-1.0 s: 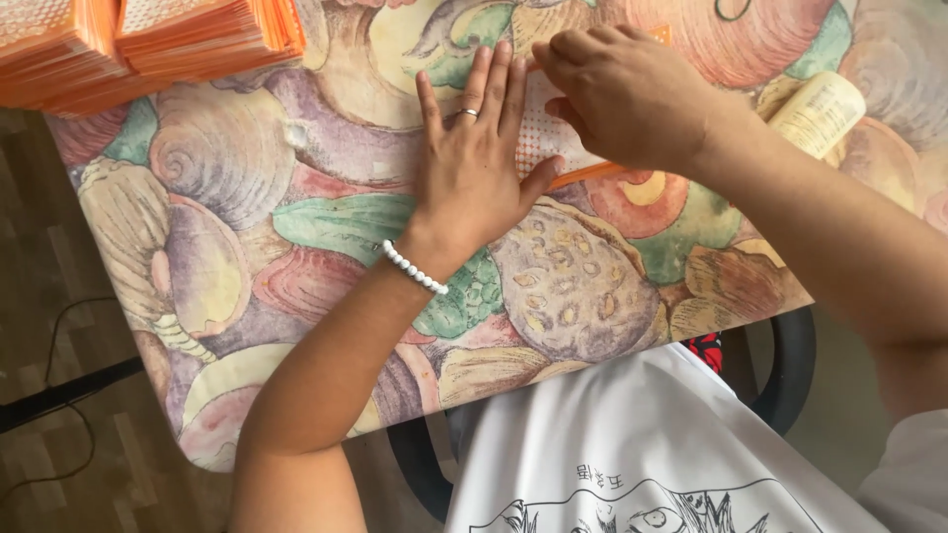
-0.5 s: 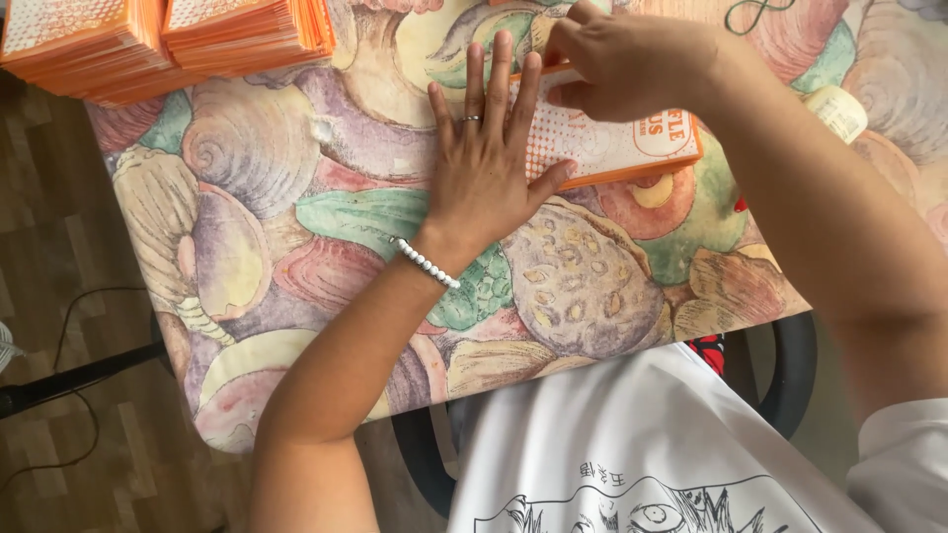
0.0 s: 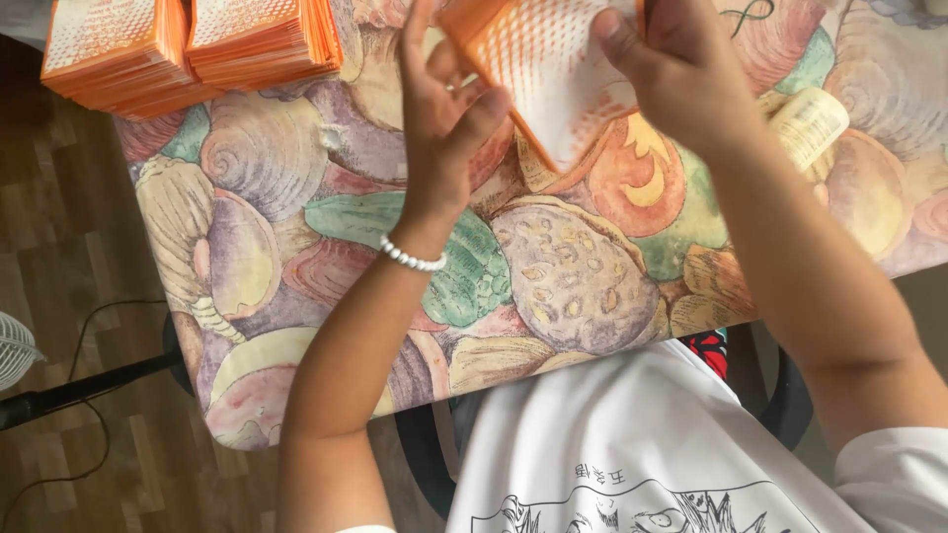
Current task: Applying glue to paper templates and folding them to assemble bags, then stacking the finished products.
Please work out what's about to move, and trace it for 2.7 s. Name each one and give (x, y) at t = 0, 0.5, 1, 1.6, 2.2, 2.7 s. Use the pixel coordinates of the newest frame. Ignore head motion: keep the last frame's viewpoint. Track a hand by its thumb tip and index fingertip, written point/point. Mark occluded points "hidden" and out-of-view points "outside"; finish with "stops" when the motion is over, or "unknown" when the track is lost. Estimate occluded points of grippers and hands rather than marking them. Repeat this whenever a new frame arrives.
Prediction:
stack of orange and white paper bags: (551, 67) (582, 58) (583, 67) (593, 88) (599, 83) (590, 85)
green rubber band: (745, 15) (745, 15) (723, 20) hidden hidden hidden
left hand: (510, 100)/(434, 4) (578, 84)/(540, 57) (572, 87)/(558, 77) (580, 108)/(581, 59) (584, 109)/(569, 101) (583, 106)/(581, 83)
right hand: (600, 24)/outside (620, 102)/(602, 49) (737, 7)/(737, 28) (614, 57)/(609, 45) (618, 103)/(638, 37) (568, 116)/(580, 76)

